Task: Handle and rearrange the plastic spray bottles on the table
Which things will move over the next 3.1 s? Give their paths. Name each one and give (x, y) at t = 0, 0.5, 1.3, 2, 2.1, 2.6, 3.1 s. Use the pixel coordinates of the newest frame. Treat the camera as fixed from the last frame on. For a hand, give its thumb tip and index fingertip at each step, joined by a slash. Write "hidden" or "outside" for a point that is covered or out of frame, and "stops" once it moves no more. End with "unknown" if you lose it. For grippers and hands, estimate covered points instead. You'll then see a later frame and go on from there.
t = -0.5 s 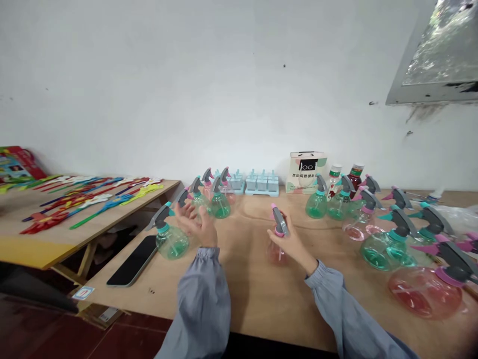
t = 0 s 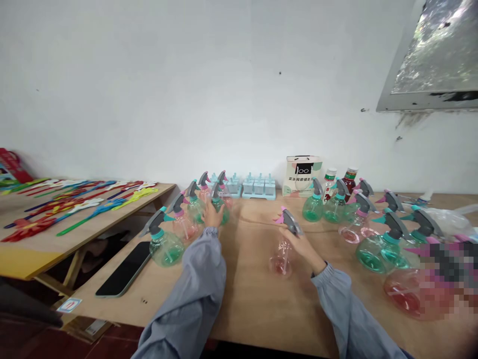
pink spray bottle with pink trigger: (283, 251) (288, 250) (287, 253) (288, 245) (290, 243) (333, 239) (333, 237)
green spray bottle with teal trigger: (219, 207) (252, 235) stops
left hand: (225, 204)/(215, 198) (259, 233)/(249, 227) stops
right hand: (280, 227)/(278, 218) (292, 224)/(288, 224) (288, 228)/(286, 226) (293, 222)/(293, 221) (295, 221)/(295, 220) (332, 216)/(332, 215) (329, 233)/(349, 222)

